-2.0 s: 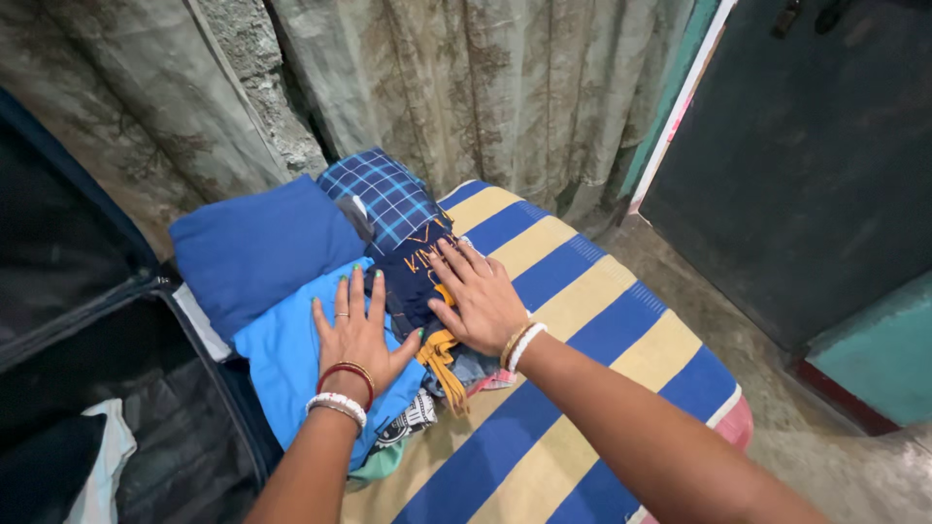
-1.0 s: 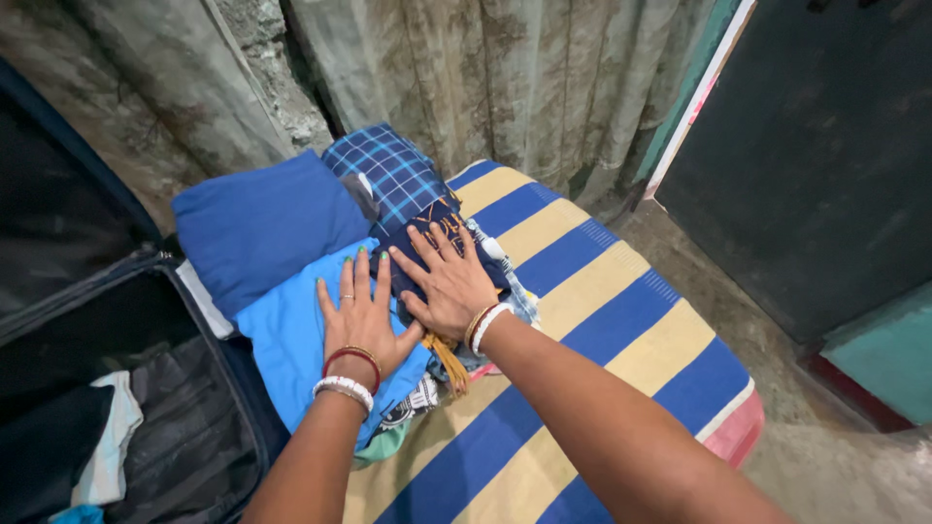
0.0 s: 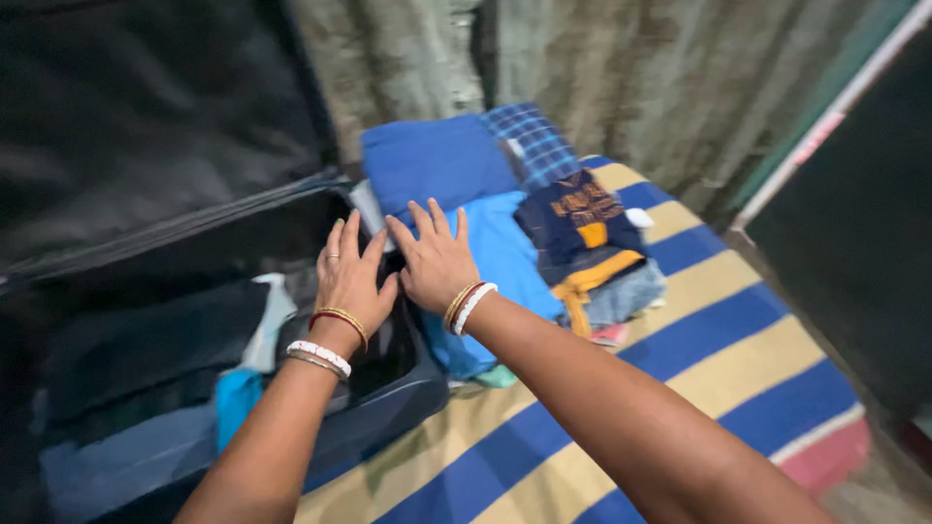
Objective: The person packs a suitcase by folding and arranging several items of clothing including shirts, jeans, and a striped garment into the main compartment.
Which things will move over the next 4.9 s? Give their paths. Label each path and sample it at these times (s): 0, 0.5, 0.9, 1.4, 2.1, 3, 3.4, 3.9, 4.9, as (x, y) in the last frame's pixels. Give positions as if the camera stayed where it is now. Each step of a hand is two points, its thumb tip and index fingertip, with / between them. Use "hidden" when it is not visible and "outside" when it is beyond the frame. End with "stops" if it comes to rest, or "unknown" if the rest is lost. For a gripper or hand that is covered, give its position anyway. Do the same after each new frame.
dark navy trousers: (153, 346) (153, 346) (153, 346) (206, 339) (235, 328) (242, 325) (234, 312) (234, 301) (288, 288)
left hand: (394, 281)/(382, 229) (215, 362)/(183, 312) (225, 417)/(181, 348) (217, 401)/(181, 349) (173, 368)/(152, 347) (182, 359)/(178, 364) (198, 390)/(194, 343) (174, 324)/(177, 316) (151, 294)/(141, 253)
right hand: (406, 272)/(392, 215) (232, 346)/(205, 290) (226, 409)/(197, 334) (233, 364)/(229, 331) (260, 301)/(269, 307) (181, 404)/(203, 373) (213, 387)/(195, 341) (182, 371)/(203, 302) (241, 236)/(253, 194)

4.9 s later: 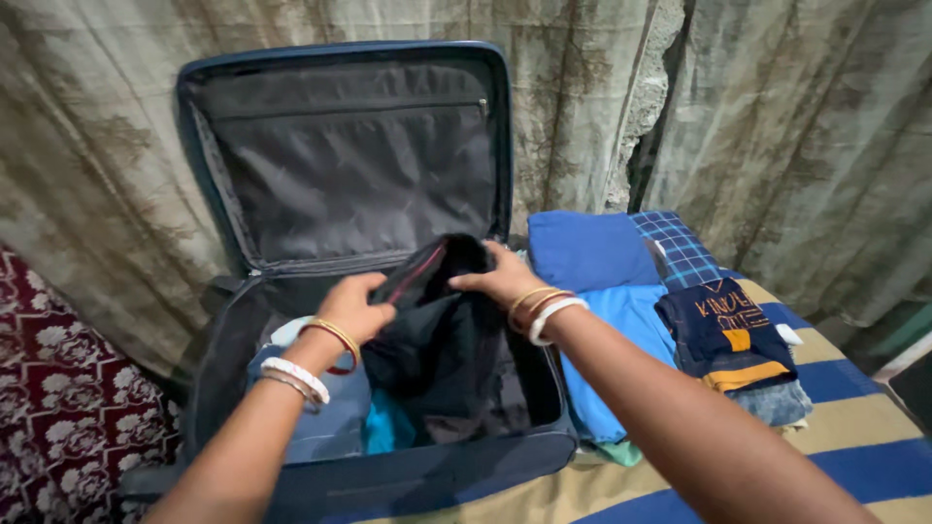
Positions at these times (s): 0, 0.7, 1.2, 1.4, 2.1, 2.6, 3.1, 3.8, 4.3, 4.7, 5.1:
dark navy trousers: (434, 332) (435, 269) (433, 234) (444, 253) (457, 296) (459, 313) (409, 260) (415, 303) (413, 190) (402, 203) (455, 282)
left hand: (386, 310)/(382, 281) (314, 145)/(309, 130) (440, 281)/(392, 218) (411, 221)/(370, 228) (422, 246)/(362, 235) (419, 177)/(423, 169) (351, 118)/(368, 120) (414, 198)/(430, 197) outside outside (375, 149)/(393, 144)
right hand: (456, 281)/(462, 253) (444, 175)/(467, 120) (413, 122)/(397, 115) (473, 102)/(461, 106) (459, 163)/(446, 178) (455, 202)/(506, 168) (443, 200)/(433, 210) (445, 206)/(438, 208) outside/(523, 14) outside (432, 176)/(468, 128)

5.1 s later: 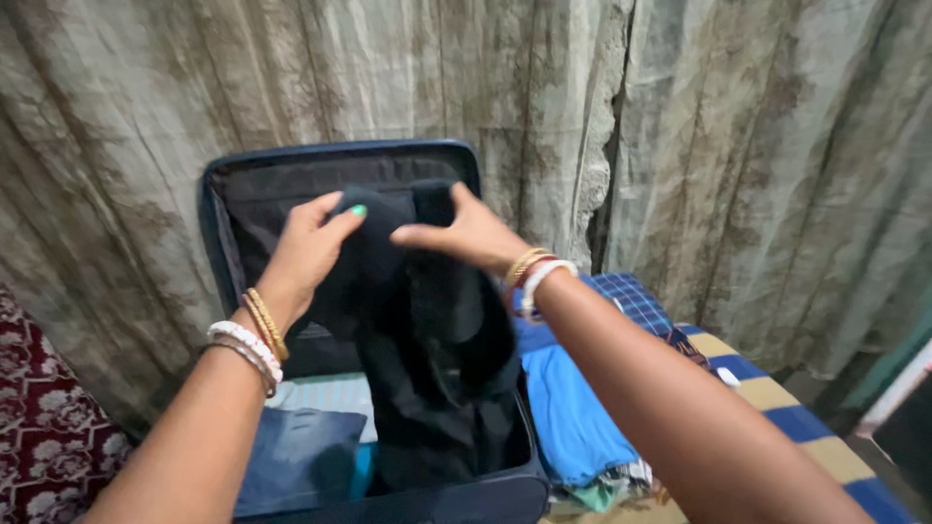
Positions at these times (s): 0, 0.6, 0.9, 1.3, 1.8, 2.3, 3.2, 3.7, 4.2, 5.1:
dark navy trousers: (425, 320) (429, 339) (406, 305) (418, 347) (402, 332) (429, 361) (424, 347) (390, 308) (399, 299) (365, 250)
left hand: (362, 213)/(376, 210) (409, 302)/(407, 302) (370, 235)/(377, 233) (401, 333)/(397, 319) (345, 234)/(345, 253) (404, 343)/(394, 300) (395, 294)/(398, 263) (320, 221)/(345, 224) (315, 177)/(323, 195) (285, 141)/(316, 141)
right hand: (406, 234)/(436, 199) (409, 225)/(411, 222) (419, 329)/(425, 299) (412, 253)/(415, 273) (435, 320)/(433, 324) (447, 257)/(427, 272) (418, 256)/(416, 263) (433, 215)/(426, 225) (468, 190)/(470, 189) (419, 214)/(420, 198)

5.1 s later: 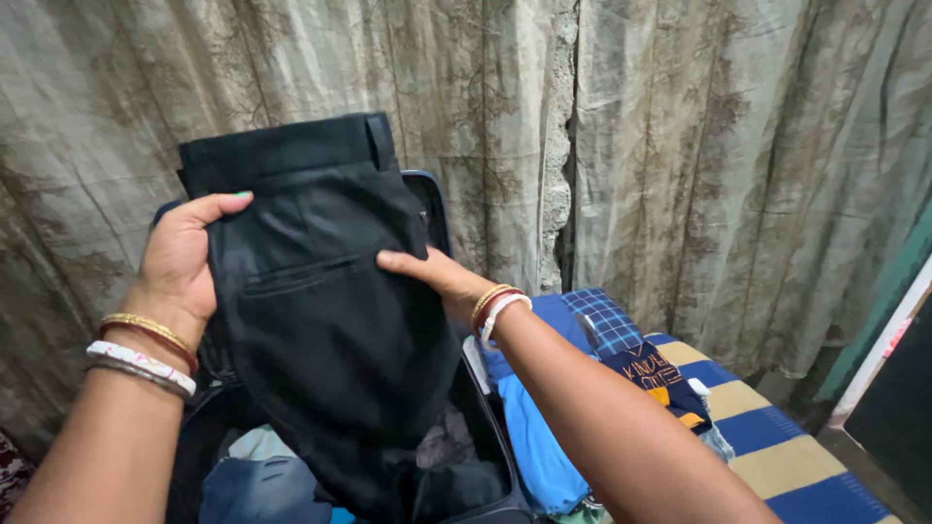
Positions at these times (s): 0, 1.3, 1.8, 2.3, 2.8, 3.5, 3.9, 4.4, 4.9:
dark navy trousers: (332, 298) (320, 256) (391, 331) (393, 378) (371, 331) (371, 346) (383, 352) (385, 377) (359, 328)
left hand: (243, 196)/(276, 194) (199, 101)/(210, 96) (243, 255)/(296, 259) (303, 281)/(314, 271) (298, 272)/(308, 258) (293, 244)/(298, 226) (300, 255)/(316, 253) (304, 289)/(295, 285) (270, 230)/(274, 229)
right hand: (384, 259)/(387, 240) (418, 185)/(399, 191) (452, 200)/(422, 219) (434, 251)/(421, 258) (427, 230)/(416, 229) (420, 212)/(413, 216) (430, 212)/(407, 235) (428, 259)/(430, 247) (429, 207)/(430, 207)

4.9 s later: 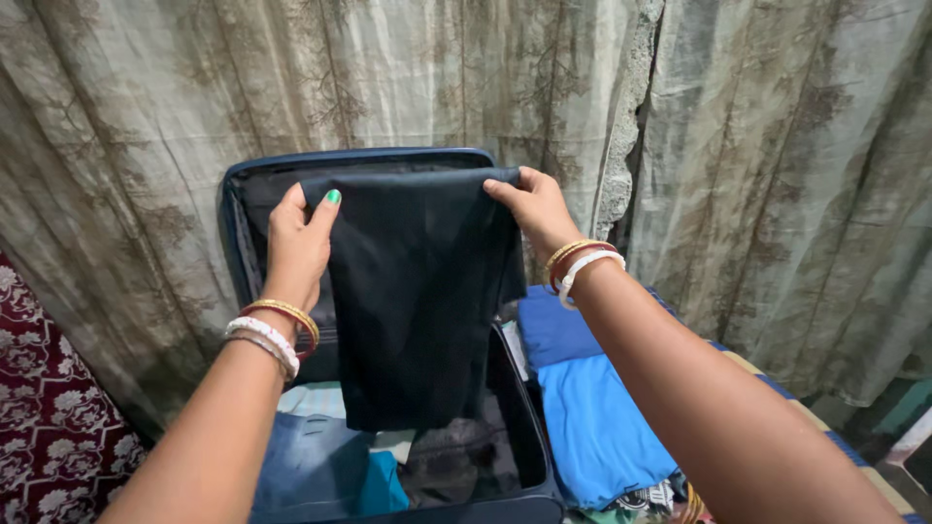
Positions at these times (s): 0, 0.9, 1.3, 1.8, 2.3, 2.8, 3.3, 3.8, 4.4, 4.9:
dark navy trousers: (412, 298) (427, 326) (433, 355) (433, 330) (444, 345) (422, 319) (415, 401) (435, 416) (434, 450) (432, 425)
left hand: (338, 196)/(341, 195) (388, 221)/(383, 204) (438, 183)/(384, 171) (352, 238)/(333, 232) (361, 319)/(396, 342) (334, 310)/(345, 305) (354, 330)/(367, 330) (375, 388)/(343, 384) (398, 410)/(395, 403) (389, 374)/(370, 361)
right hand: (489, 185)/(489, 185) (481, 216)/(523, 170) (391, 264)/(422, 219) (442, 226)/(424, 250) (464, 221)/(442, 244) (491, 190)/(462, 209) (476, 319)/(466, 321) (491, 354)/(512, 337) (466, 432)/(484, 371) (458, 411)/(467, 409)

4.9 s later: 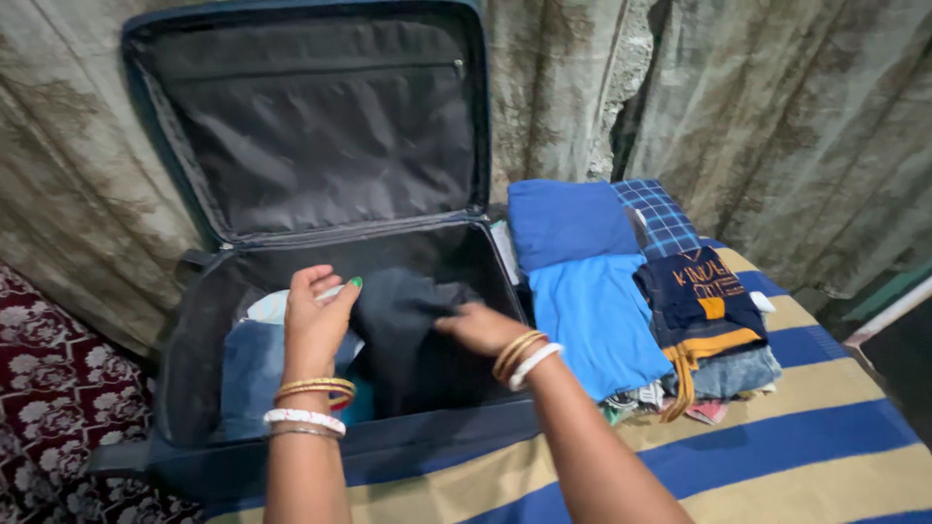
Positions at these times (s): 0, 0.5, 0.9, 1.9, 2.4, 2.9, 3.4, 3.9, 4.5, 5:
dark navy trousers: (411, 335) (456, 294) (443, 306) (446, 299) (339, 289) (343, 345) (349, 304) (382, 277) (419, 279) (421, 280)
left hand: (358, 285)/(335, 270) (389, 299)/(384, 285) (405, 254)/(388, 234) (355, 252)/(353, 253) (351, 298)/(380, 301) (348, 302)/(375, 305) (346, 286)/(373, 289) (284, 221)/(316, 221) (354, 238)/(313, 213) (381, 217)/(394, 209)
right hand: (438, 322)/(449, 317) (500, 226)/(477, 243) (430, 265)/(422, 269) (443, 249)/(441, 249) (294, 334)/(326, 276) (368, 294)/(402, 271) (418, 260)/(450, 239) (454, 252)/(442, 239) (455, 232)/(445, 225) (426, 236)/(438, 215)

